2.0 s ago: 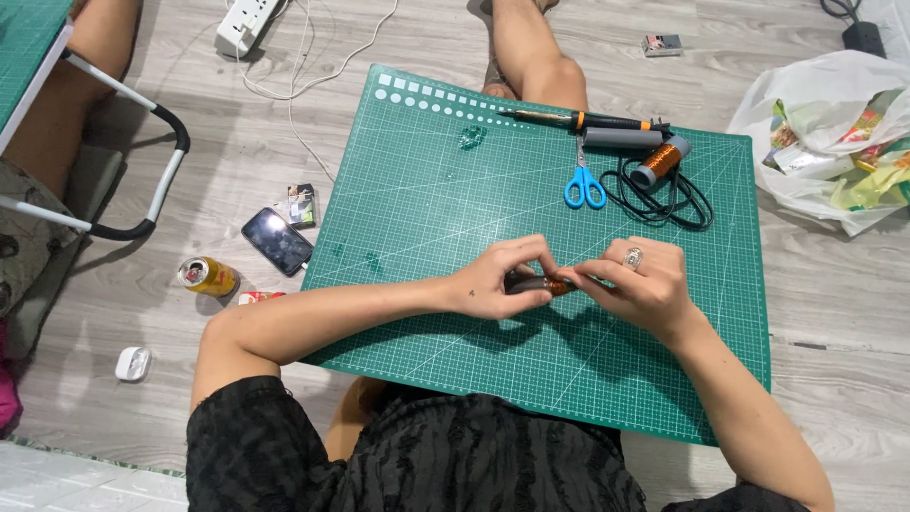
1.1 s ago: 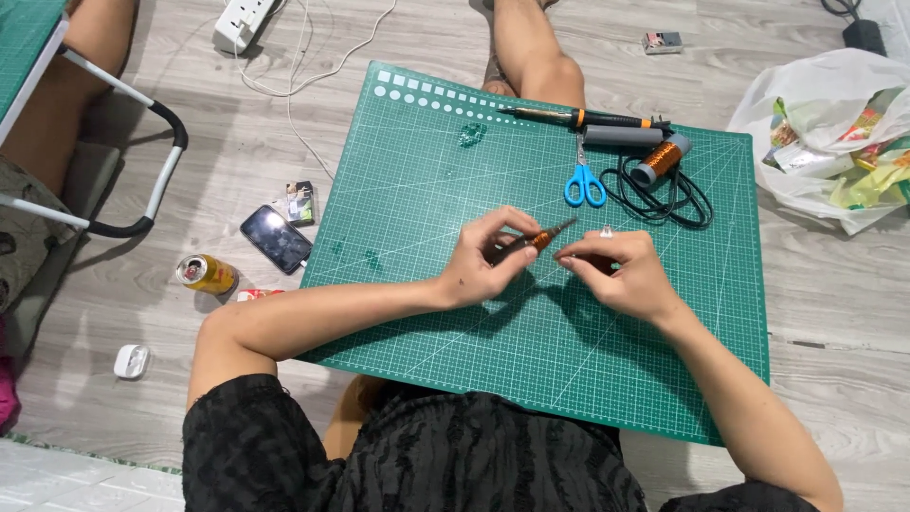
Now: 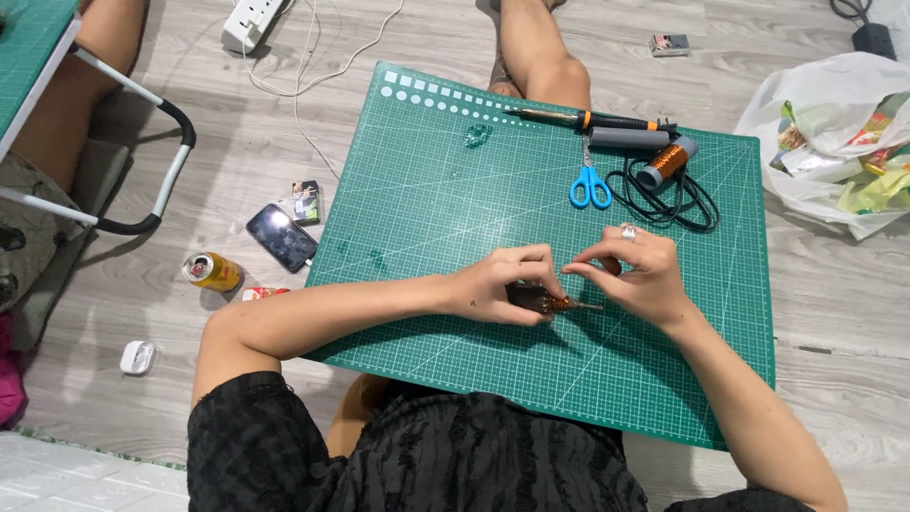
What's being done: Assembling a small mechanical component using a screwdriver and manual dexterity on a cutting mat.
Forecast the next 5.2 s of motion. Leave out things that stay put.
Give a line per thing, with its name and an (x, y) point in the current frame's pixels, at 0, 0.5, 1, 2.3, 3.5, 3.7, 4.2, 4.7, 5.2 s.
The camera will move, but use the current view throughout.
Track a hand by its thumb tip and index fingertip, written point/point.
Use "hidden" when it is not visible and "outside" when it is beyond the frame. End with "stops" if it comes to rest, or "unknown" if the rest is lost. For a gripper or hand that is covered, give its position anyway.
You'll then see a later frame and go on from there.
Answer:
dark screwdriver wound with copper wire: (540, 299) (541, 297) (540, 293) (540, 298) (528, 252) (526, 247) (530, 251) (530, 246) (536, 243)
left hand: (550, 313)/(559, 296) (552, 311)/(561, 288) (554, 306)/(558, 284) (546, 313)/(562, 268) (549, 262)/(551, 238) (549, 254)/(549, 229) (553, 256)/(557, 233) (550, 257)/(556, 225) (547, 248)/(561, 227)
right hand: (570, 263)/(579, 263) (572, 256)/(578, 258) (576, 249)/(580, 252) (578, 261)/(584, 267) (573, 260)/(576, 264) (566, 267)/(560, 266) (570, 260)/(550, 252) (572, 256)/(557, 253) (574, 252)/(563, 236)

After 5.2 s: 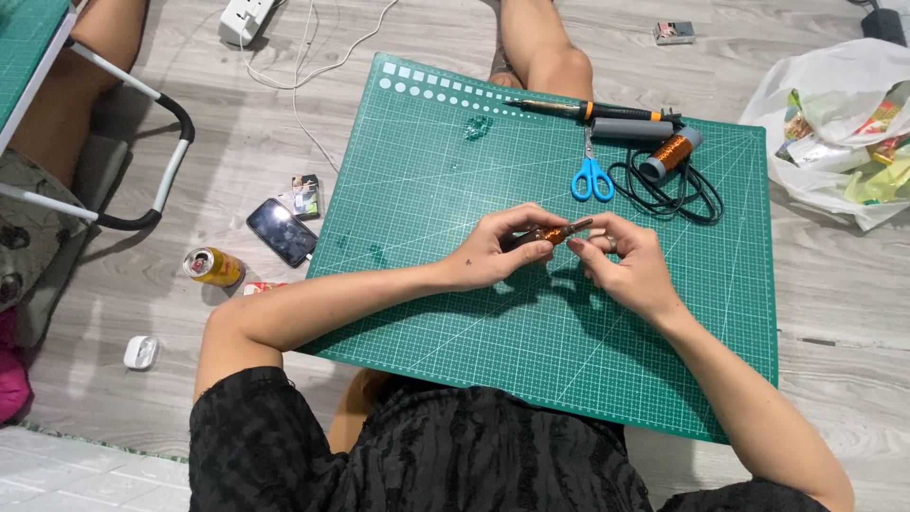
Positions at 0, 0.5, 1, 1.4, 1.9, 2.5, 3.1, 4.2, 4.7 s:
dark screwdriver wound with copper wire: (537, 238) (541, 239) (534, 247) (534, 249) (532, 252) (521, 244) (517, 242) (504, 233) (486, 224)
left hand: (549, 242)/(564, 221) (550, 241)/(565, 216) (554, 258)/(558, 230) (557, 259)/(561, 240) (557, 253)/(548, 261) (532, 219)/(535, 247) (530, 215)/(534, 235) (515, 191)/(520, 202) (505, 191)/(506, 203)
right hand: (576, 247)/(565, 230) (573, 244)/(564, 230) (567, 247)/(558, 233) (567, 247)/(555, 235) (565, 254)/(562, 254) (564, 253)/(564, 259) (564, 250)/(561, 245) (525, 331)/(520, 333) (581, 249)/(598, 262)

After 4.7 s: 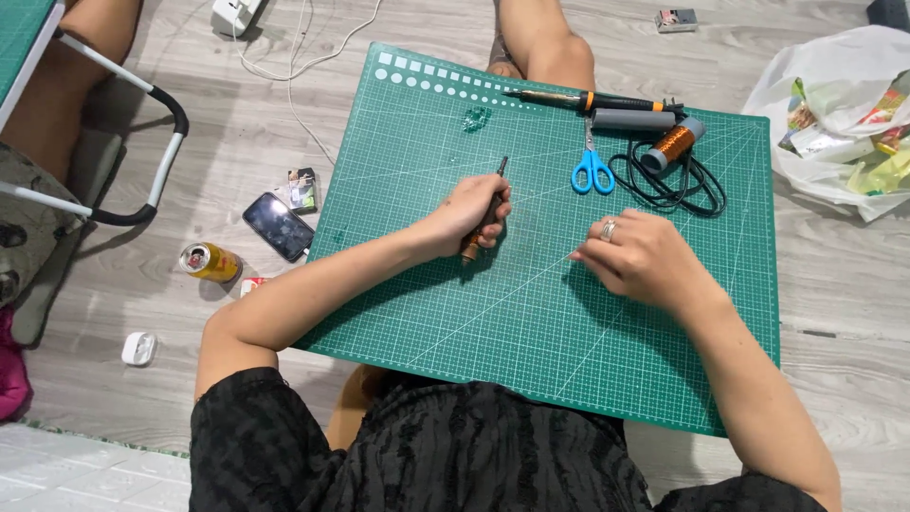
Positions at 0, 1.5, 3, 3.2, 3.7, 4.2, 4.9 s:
dark screwdriver wound with copper wire: (483, 218) (442, 164) (513, 252) (512, 253) (510, 248) (515, 252) (521, 255)
left hand: (503, 184)/(504, 196) (464, 132)/(463, 147) (534, 245)/(525, 267) (535, 245)/(523, 266) (532, 242)/(528, 254) (531, 266)/(530, 246) (520, 271)/(535, 250)
right hand: (580, 243)/(597, 256) (690, 221)/(719, 261) (554, 262)/(545, 252) (554, 261)/(546, 249) (547, 268)/(541, 258) (547, 268)/(542, 262) (557, 267)/(546, 257)

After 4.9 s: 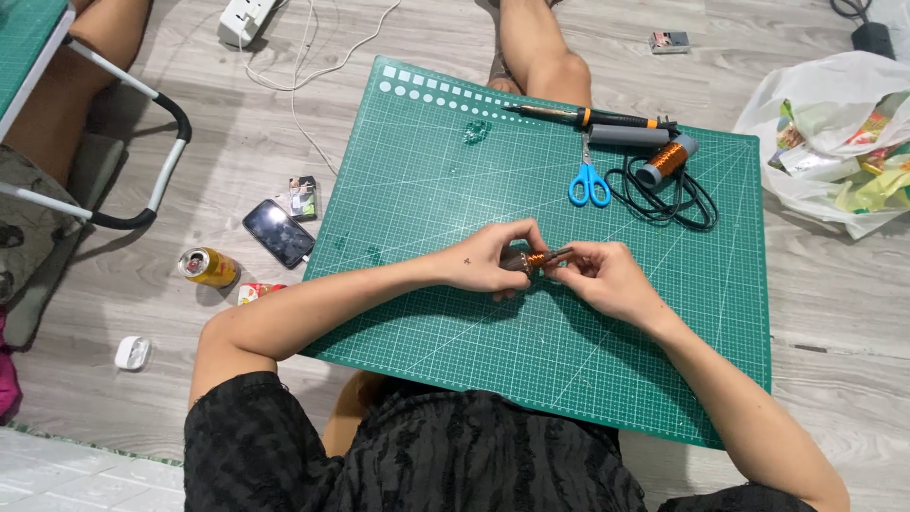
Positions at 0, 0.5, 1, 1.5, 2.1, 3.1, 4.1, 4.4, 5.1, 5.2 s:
dark screwdriver wound with copper wire: (522, 262) (525, 269) (527, 284) (528, 280) (527, 252) (541, 276) (534, 247) (537, 250) (544, 292) (545, 293)
left hand: (520, 277)/(536, 257) (530, 291)/(552, 266) (525, 305)/(544, 284) (532, 296)/(566, 259) (544, 264)/(555, 239) (545, 286)/(560, 259) (546, 258)/(553, 231) (545, 259)/(562, 237) (550, 302)/(573, 282) (548, 302)/(574, 282)
right hand: (557, 274)/(546, 264) (570, 270)/(558, 262) (573, 268)/(574, 270) (562, 284)/(575, 284) (570, 256)/(562, 255) (571, 262)/(575, 265) (578, 253)/(573, 260) (574, 258)/(568, 262) (573, 271)/(565, 271) (572, 268)/(566, 268)

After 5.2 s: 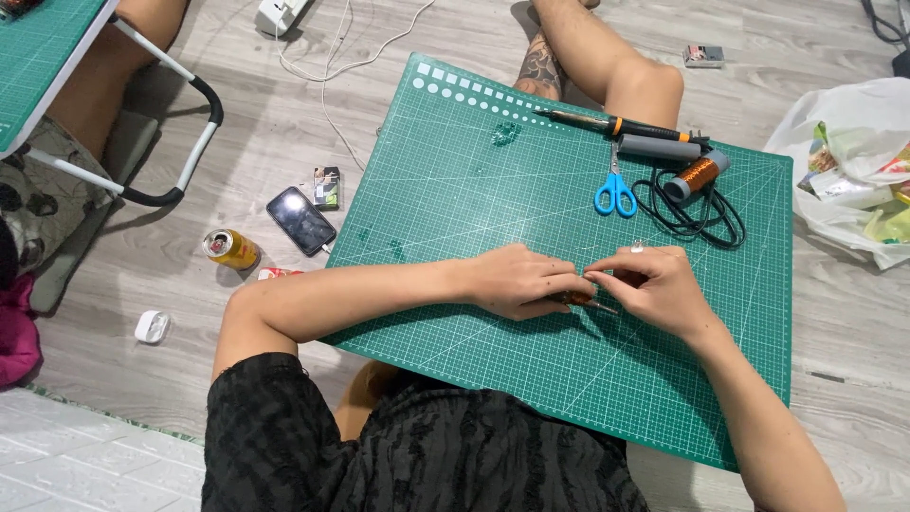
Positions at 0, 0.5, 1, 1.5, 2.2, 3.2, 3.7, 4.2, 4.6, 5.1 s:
dark screwdriver wound with copper wire: (564, 296) (563, 276) (557, 247) (565, 279) (568, 285) (559, 250) (553, 234) (562, 280) (561, 289) (566, 265)
left hand: (568, 305)/(595, 286) (570, 286)/(585, 263) (568, 255)/(575, 239) (567, 287)/(579, 273) (568, 291)/(574, 273) (569, 258)/(578, 236) (564, 241)/(572, 222) (570, 288)/(583, 277) (565, 303)/(579, 281) (570, 276)/(590, 250)

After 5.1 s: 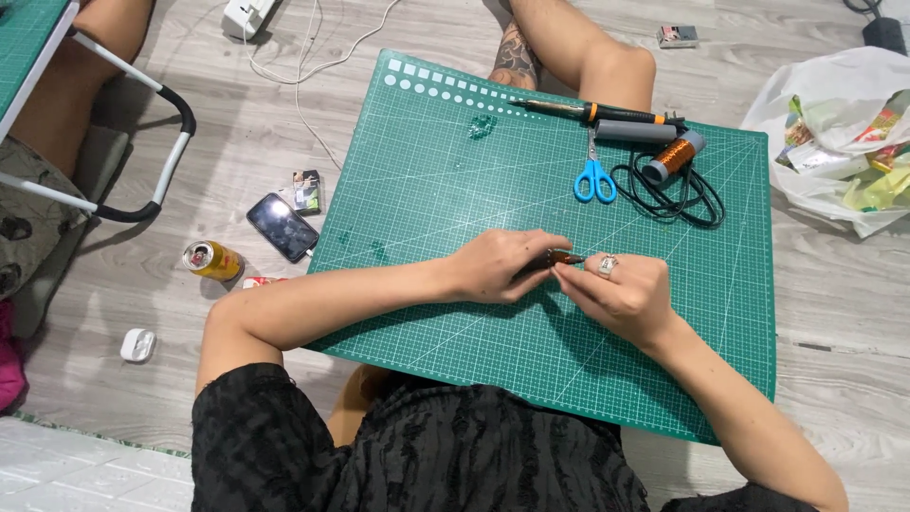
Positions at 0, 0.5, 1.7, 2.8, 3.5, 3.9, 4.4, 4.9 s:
dark screwdriver wound with copper wire: (547, 259) (537, 239) (544, 264) (546, 269) (549, 270) (548, 268) (546, 254) (536, 238)
left hand: (552, 269)/(570, 243) (551, 248)/(556, 227) (555, 274)/(565, 251) (553, 278)/(566, 262) (555, 284)/(567, 252) (558, 279)/(564, 257) (556, 262)/(561, 247) (553, 246)/(555, 223)
right hand: (561, 268)/(566, 272) (572, 258)/(565, 262) (567, 262)/(572, 271) (577, 256)/(568, 254) (577, 253)/(605, 265) (574, 252)/(606, 269) (577, 270)/(587, 268) (576, 255)/(565, 258)

